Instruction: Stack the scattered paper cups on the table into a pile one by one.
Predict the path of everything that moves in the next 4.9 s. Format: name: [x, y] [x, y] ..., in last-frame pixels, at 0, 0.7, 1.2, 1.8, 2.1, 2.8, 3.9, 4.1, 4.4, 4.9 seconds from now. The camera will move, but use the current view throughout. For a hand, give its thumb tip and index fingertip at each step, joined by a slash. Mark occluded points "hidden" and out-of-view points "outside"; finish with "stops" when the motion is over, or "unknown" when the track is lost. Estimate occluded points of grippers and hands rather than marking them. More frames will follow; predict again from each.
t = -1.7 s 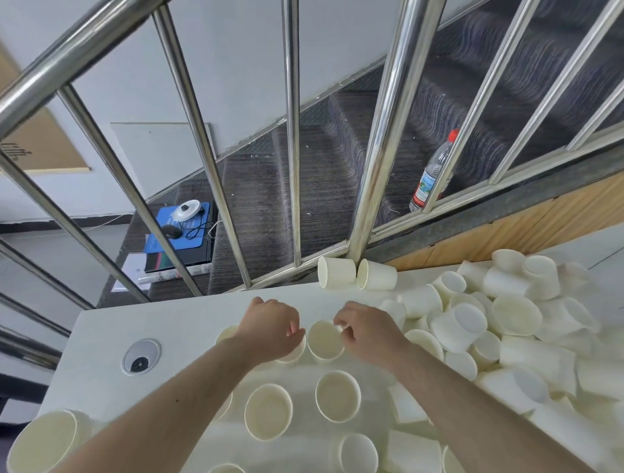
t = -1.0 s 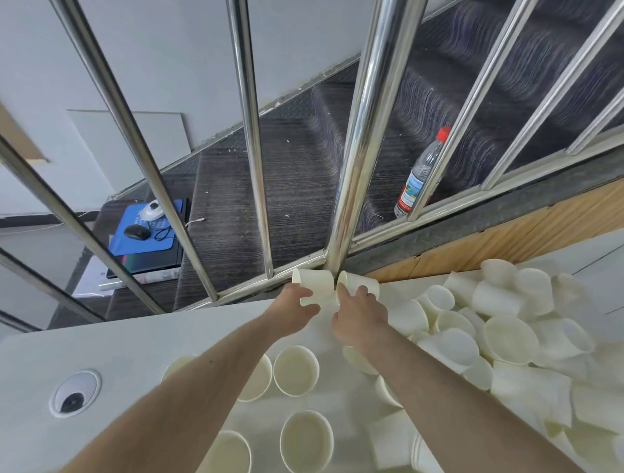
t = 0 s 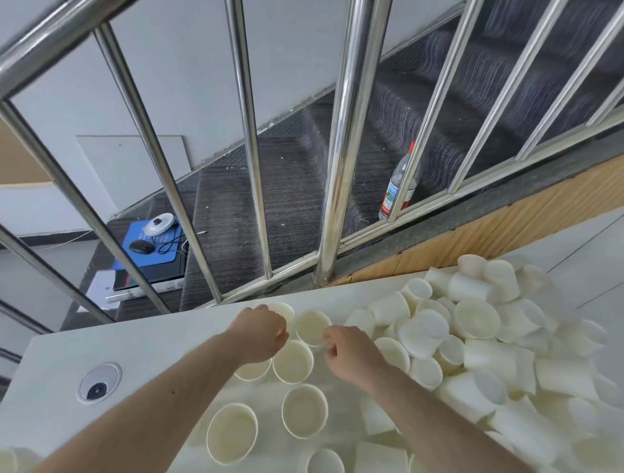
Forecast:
white paper cup: [279, 315] [282, 328] [282, 328] [282, 328] [282, 327] [244, 372] [221, 401] [226, 419] [232, 435] [234, 451]
white paper cup: [360, 323] [348, 337] [320, 319] [316, 329] [316, 333] [324, 320] [290, 362] [290, 345] [290, 337] [294, 387]
left hand: [286, 326]/[278, 332] [281, 332]/[285, 330] [278, 332]/[282, 323] [268, 338]/[301, 308] [274, 334]/[296, 304] [250, 377]/[268, 332] [247, 400]/[246, 338] [251, 418]/[250, 355] [251, 431]/[254, 368] [243, 458]/[249, 394]
right hand: [332, 344]/[322, 335] [365, 322]/[361, 327] [338, 312]/[344, 320] [327, 318]/[324, 305] [327, 358]/[306, 316] [325, 338]/[315, 298] [280, 383]/[286, 341] [280, 362]/[289, 316] [280, 352]/[288, 303] [280, 404]/[287, 349]

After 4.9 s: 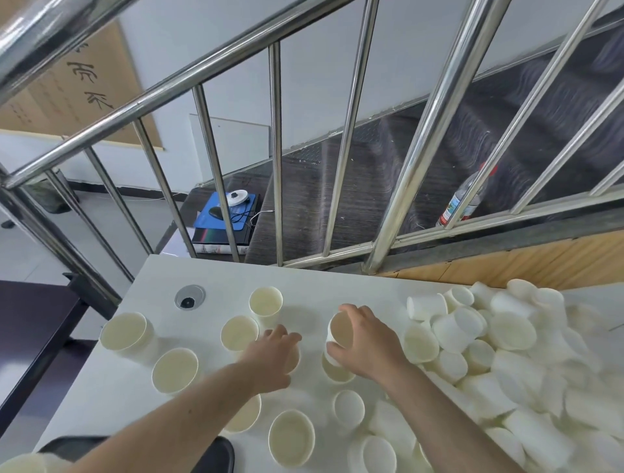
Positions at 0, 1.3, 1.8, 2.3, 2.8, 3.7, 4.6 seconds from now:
white paper cup: [290, 358] [265, 365] [251, 406] [256, 409] [256, 409] [233, 397] [233, 397]
white paper cup: [340, 330] [326, 348] [305, 405] [293, 440] [296, 450] stops
left hand: [289, 374]/[300, 333] [264, 397]/[284, 340] [229, 437]/[260, 389] [238, 439]/[269, 384] [263, 441]/[288, 381] outside outside/[406, 452]
right hand: [328, 338]/[339, 303] [310, 363]/[329, 313] [284, 424]/[310, 357] [270, 459]/[295, 398] [277, 471]/[316, 395] outside outside/[488, 440]

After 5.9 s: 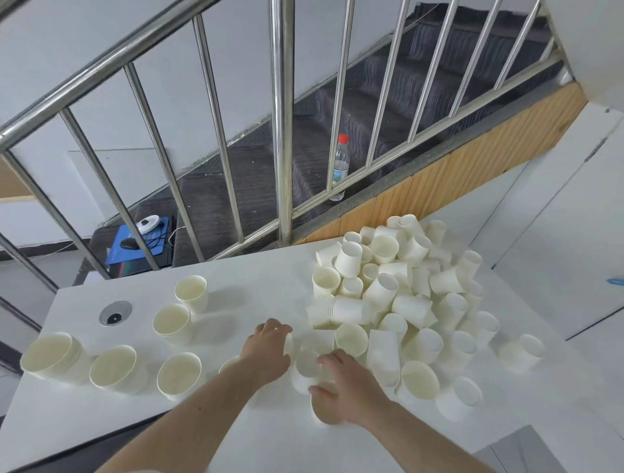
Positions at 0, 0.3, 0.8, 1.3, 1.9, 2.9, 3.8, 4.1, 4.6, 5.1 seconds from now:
white paper cup: [288, 346] [286, 343] [277, 315] [279, 315] [290, 318] [295, 328] [274, 319] [276, 322] [292, 333] hidden
white paper cup: [307, 368] [307, 364] [314, 321] [312, 321] [322, 309] [303, 322] [279, 313] [282, 318] hidden hidden
white paper cup: [318, 341] hidden hidden hidden hidden hidden [310, 319] [316, 301] [302, 326] [290, 340]
left hand: [286, 351]/[291, 323] [280, 349]/[293, 322] [264, 293]/[260, 289] [273, 291]/[277, 297] [299, 333]/[295, 312] [304, 341]/[295, 311] [279, 332]/[269, 304] [280, 335]/[274, 305] [301, 348]/[297, 310] [292, 359]/[293, 320]
right hand: [309, 386]/[316, 353] [300, 372]/[303, 340] [323, 307]/[327, 301] [310, 306]/[320, 313] [316, 301]/[317, 301] [309, 309]/[311, 318] [310, 333]/[315, 306] [315, 296]/[325, 285] [295, 313]/[303, 297] [332, 322]/[328, 314]

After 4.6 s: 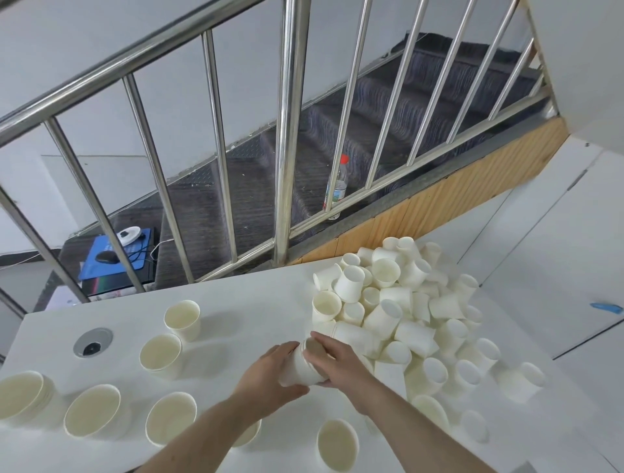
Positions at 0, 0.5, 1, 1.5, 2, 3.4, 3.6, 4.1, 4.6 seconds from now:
white paper cup: [308, 361] [292, 375] [303, 387] [296, 389] stops
white paper cup: hidden hidden [353, 379] [378, 387] [394, 389] [394, 389] [393, 388] stops
white paper cup: [390, 378] [391, 381] [393, 383] [394, 385] [396, 383] [393, 381] [386, 384] [381, 365] [396, 358]
left hand: [308, 386]/[302, 342] [296, 397]/[296, 352] [315, 406]/[311, 355] [378, 411]/[374, 374] [409, 398]/[381, 365] [394, 371]/[363, 367] [383, 369]/[368, 374] [368, 365]/[370, 367] [377, 403]/[351, 357]
right hand: [303, 348]/[308, 329] [340, 355]/[334, 346] [359, 369]/[354, 363] [417, 395]/[410, 370] [445, 410]/[432, 374] [406, 403]/[400, 366] [394, 408]/[389, 367] [381, 385]/[383, 347] [401, 367]/[403, 326]

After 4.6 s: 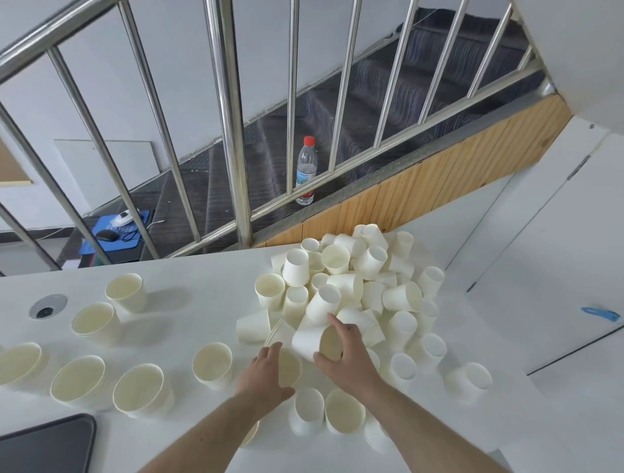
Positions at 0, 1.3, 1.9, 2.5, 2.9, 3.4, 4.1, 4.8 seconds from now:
white paper cup: [287, 367] [302, 368] [304, 364] [323, 374] [343, 387] [340, 379] [318, 371] hidden
white paper cup: [317, 343] [300, 350] hidden hidden hidden hidden hidden hidden
white paper cup: [344, 412] [332, 415] [332, 337] [318, 355] [332, 364] hidden hidden hidden
white paper cup: [378, 434] [378, 434] [378, 434] [378, 434] [376, 433] [346, 351] [324, 338] [272, 357]
left hand: [294, 387]/[280, 340] [311, 368]/[291, 331] [313, 378]/[303, 336] [325, 378]/[314, 327] [338, 389]/[328, 338] [331, 381]/[323, 333] [325, 379]/[313, 336] [278, 379]/[270, 328]
right hand: [314, 352]/[330, 312] [336, 428]/[320, 389] [333, 333]/[334, 302] [348, 372]/[348, 351] [384, 429]/[374, 400] [341, 351]/[359, 335] [312, 348]/[331, 315] [296, 417]/[295, 367]

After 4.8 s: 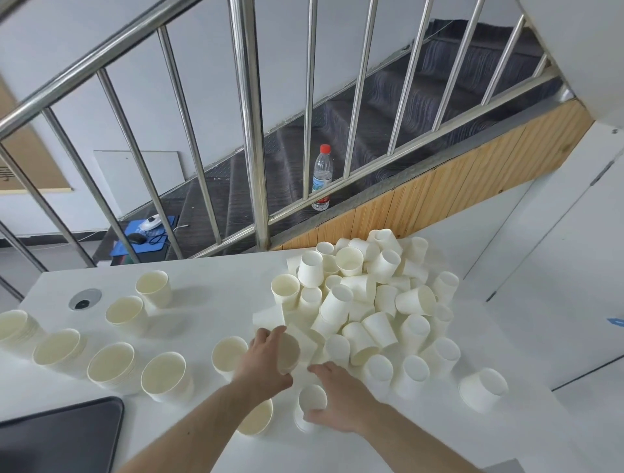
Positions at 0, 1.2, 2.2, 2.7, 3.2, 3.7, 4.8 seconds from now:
white paper cup: [286, 352] [279, 374] stops
white paper cup: [311, 407] [292, 335] [279, 368] stops
white paper cup: [334, 352] hidden [325, 358] [329, 337] [311, 314] [295, 301] [255, 319]
left hand: [290, 373]/[284, 324] [299, 346]/[291, 302] [299, 350]/[289, 326] [263, 324]/[286, 310] [266, 325]/[256, 316] [296, 317]/[287, 279] [261, 332]/[262, 296]
right hand: [307, 410]/[308, 362] [312, 317]/[306, 327] [328, 358]/[325, 332] [320, 339]/[325, 317] [309, 300]/[319, 296] [308, 288]/[306, 293] [289, 347]/[287, 327]

